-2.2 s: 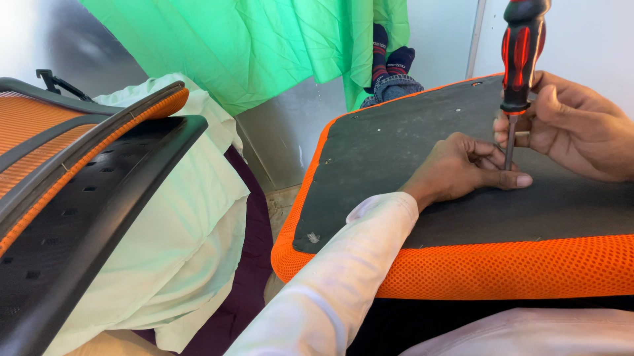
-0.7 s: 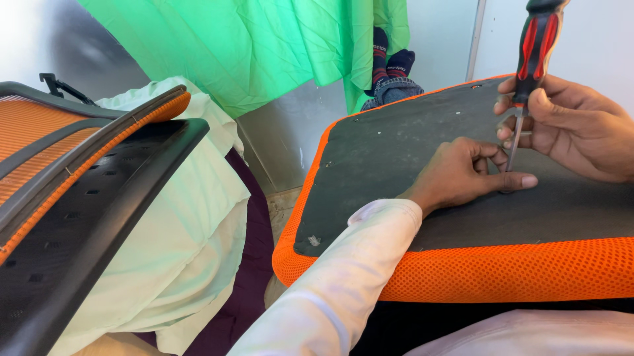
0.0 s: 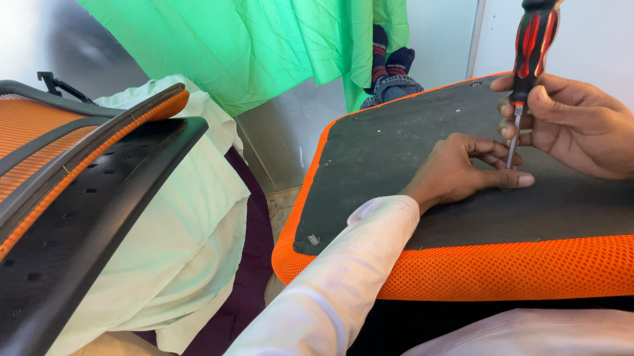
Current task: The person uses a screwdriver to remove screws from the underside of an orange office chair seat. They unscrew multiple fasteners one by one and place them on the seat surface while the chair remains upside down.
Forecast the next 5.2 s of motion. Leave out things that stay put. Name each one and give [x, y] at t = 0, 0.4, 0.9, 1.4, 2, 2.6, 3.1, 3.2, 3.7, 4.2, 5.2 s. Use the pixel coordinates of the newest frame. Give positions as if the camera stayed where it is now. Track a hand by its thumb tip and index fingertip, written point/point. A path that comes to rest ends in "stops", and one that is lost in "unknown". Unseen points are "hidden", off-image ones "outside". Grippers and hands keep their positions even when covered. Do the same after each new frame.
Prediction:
right hand: [535, 89]/[495, 90] [534, 91]/[496, 88] [531, 97]/[507, 92] [535, 93]/[498, 97] [533, 101]/[502, 98] [544, 85]/[507, 91] [548, 81]/[505, 80] [551, 76]/[508, 80] [551, 74]/[507, 81] [549, 80]/[508, 88] [542, 87]/[509, 92]

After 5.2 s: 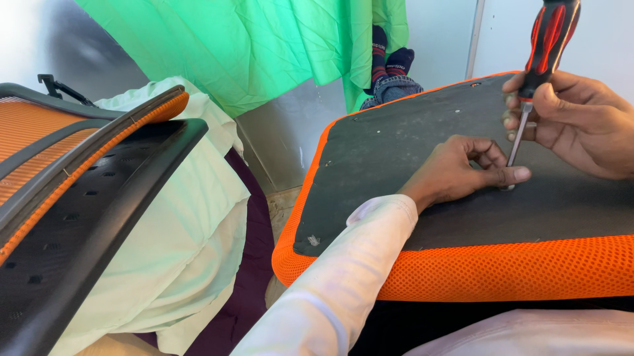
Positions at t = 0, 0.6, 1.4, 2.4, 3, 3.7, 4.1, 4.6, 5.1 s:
red and black screwdriver: [532, 85] [522, 88] [531, 86] [520, 87] [527, 84] [527, 84] [532, 86] [519, 90] [518, 91]
left hand: [524, 178]/[506, 179] [522, 178]/[511, 177] [518, 174]/[523, 170] [524, 177]/[520, 174] [523, 174]/[514, 172] [521, 176]/[517, 171] [521, 178]/[512, 176] [520, 173]/[514, 175] [527, 171]/[524, 169]

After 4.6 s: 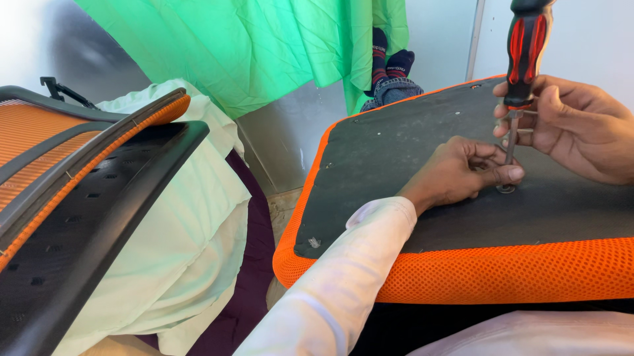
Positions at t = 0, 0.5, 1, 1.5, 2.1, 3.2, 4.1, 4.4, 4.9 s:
red and black screwdriver: [519, 90] [518, 91] [532, 84] [526, 89] [516, 86] [519, 83] [512, 85] [526, 87] [512, 83]
left hand: [520, 173]/[514, 176] [527, 172]/[525, 169] [523, 174]/[508, 177] [523, 173]/[509, 178] [487, 149]/[497, 145] [515, 167]/[513, 158] [516, 161]/[517, 153] [521, 168]/[503, 164] [520, 172]/[514, 163]
right hand: [544, 90]/[500, 96] [537, 98]/[506, 89] [538, 92]/[503, 89] [537, 100]/[503, 95] [525, 108]/[502, 88] [524, 106]/[504, 78] [518, 115]/[494, 90] [511, 125]/[495, 95] [511, 125]/[491, 95]

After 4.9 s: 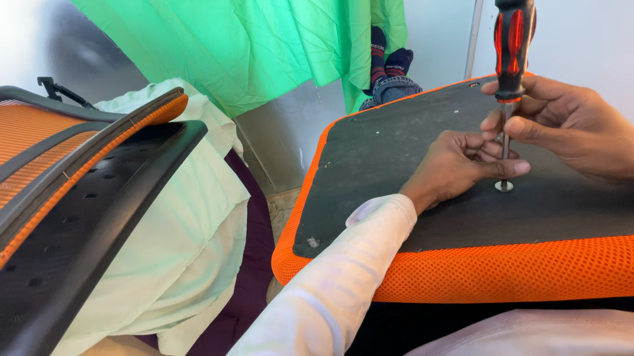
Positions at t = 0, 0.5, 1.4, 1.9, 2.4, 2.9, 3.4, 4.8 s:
left hand: [518, 172]/[512, 163] [512, 169]/[511, 161] [508, 172]/[511, 165] [516, 173]/[510, 171] [518, 173]/[512, 169] [518, 170]/[509, 161] [512, 171]/[513, 153] [508, 162]/[499, 154]
right hand: [509, 126]/[489, 96] [510, 127]/[488, 99] [507, 128]/[496, 100] [503, 109]/[490, 106] [498, 105]/[487, 98] [507, 101]/[496, 85] [501, 111]/[481, 83] [513, 102]/[488, 88]

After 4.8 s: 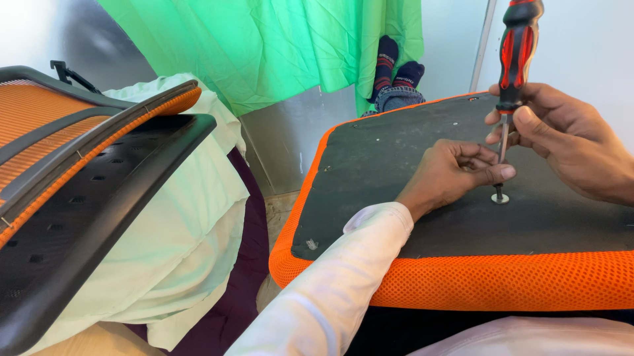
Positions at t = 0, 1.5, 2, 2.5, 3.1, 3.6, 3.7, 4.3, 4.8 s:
red and black screwdriver: [509, 97] [507, 102] [518, 101] [521, 100] [523, 98] [528, 98] [528, 98] [533, 95] [521, 98]
left hand: [511, 175]/[502, 167] [513, 182]/[514, 180] [514, 184]/[514, 182] [517, 185]/[514, 186] [515, 185]/[518, 181] [521, 187]/[511, 186] [521, 187]/[509, 186] [515, 191]/[520, 181] [519, 191]/[513, 186]
right hand: [520, 116]/[496, 100] [508, 134]/[497, 104] [505, 140]/[502, 112] [516, 130]/[499, 108] [523, 118]/[515, 93] [517, 125]/[513, 107] [519, 122]/[512, 104] [522, 121]/[519, 87] [520, 120]/[492, 99]

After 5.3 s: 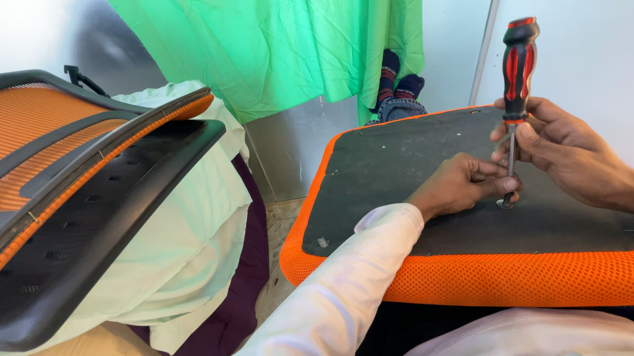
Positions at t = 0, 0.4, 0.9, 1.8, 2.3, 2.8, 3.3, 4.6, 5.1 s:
left hand: [517, 185]/[520, 186] [517, 191]/[515, 192] [519, 195]/[505, 196] [519, 199]/[506, 196] [521, 201]/[511, 193] [519, 200]/[511, 195] [519, 193]/[519, 190] [522, 196]/[507, 194] [520, 197]/[512, 194]
right hand: [524, 126]/[502, 116] [511, 129]/[513, 117] [521, 126]/[504, 111] [544, 104]/[515, 121] [537, 108]/[501, 121] [528, 121]/[505, 118] [535, 113]/[505, 123] [544, 103]/[503, 118] [550, 102]/[500, 123]

